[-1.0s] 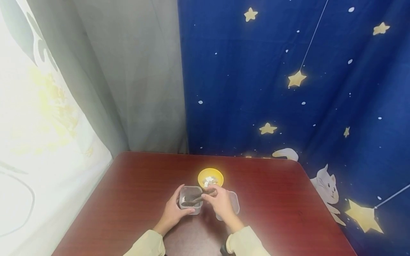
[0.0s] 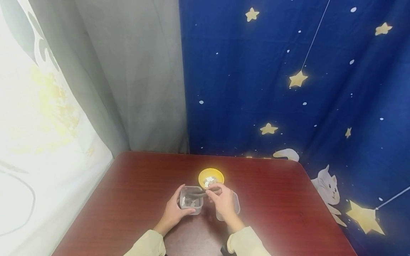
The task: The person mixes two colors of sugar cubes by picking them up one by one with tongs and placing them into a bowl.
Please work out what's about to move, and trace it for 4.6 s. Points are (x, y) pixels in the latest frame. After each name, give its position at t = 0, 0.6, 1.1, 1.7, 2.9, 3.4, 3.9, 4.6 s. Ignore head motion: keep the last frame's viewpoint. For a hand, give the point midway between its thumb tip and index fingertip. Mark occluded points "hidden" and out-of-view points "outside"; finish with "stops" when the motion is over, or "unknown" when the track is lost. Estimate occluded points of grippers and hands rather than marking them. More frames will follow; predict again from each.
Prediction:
metal tongs: (202, 193) (208, 186) (216, 177) (225, 171) (229, 170) (229, 170) (228, 171) (216, 182)
right hand: (203, 190) (211, 184) (222, 176) (232, 172) (234, 171) (234, 172) (233, 172) (221, 180)

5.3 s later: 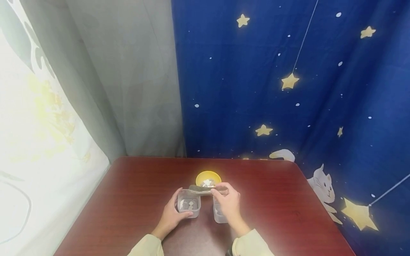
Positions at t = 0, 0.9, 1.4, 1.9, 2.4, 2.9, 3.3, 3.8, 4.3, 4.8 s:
metal tongs: (206, 191) (200, 195) (197, 197) (197, 197) (203, 193) (207, 189) (202, 194) (197, 199) stops
right hand: (209, 189) (201, 193) (198, 194) (199, 195) (206, 190) (211, 188) (205, 191) (198, 196) (197, 194) (199, 192)

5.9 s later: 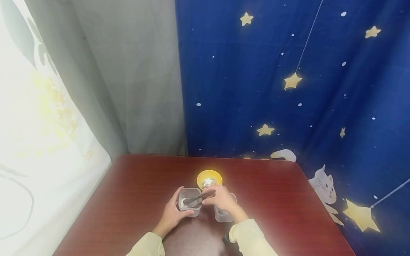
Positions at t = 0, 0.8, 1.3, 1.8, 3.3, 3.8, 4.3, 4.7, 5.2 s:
metal tongs: (199, 198) (200, 193) (199, 196) (204, 191) (225, 170) (226, 170) (218, 178) (207, 191) (201, 195)
brown sugar cube: hidden hidden hidden (192, 195) (209, 165) hidden hidden hidden hidden
right hand: (198, 199) (200, 194) (199, 195) (203, 192) (227, 173) (228, 172) (221, 180) (209, 191) (202, 192)

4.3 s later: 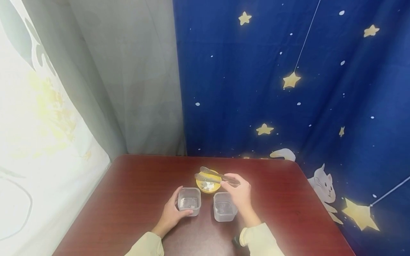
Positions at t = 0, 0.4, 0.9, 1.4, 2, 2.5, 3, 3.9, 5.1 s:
metal tongs: (217, 178) (206, 191) (200, 194) (198, 198) (198, 199) (197, 199) (199, 195) (209, 179) (227, 163)
white sugar cube: (183, 202) (183, 202) (183, 202) (183, 202) (183, 202) (183, 202) (184, 199) (192, 179) (209, 160)
right hand: (220, 180) (208, 191) (201, 192) (198, 196) (197, 198) (197, 199) (201, 192) (212, 179) (231, 165)

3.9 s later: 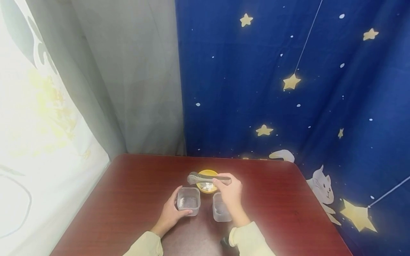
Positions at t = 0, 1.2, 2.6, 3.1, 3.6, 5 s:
metal tongs: (208, 178) (226, 163) hidden (244, 179) (244, 185) hidden
white sugar cube: (192, 178) (209, 159) hidden hidden hidden hidden
right hand: (211, 178) (231, 164) unknown

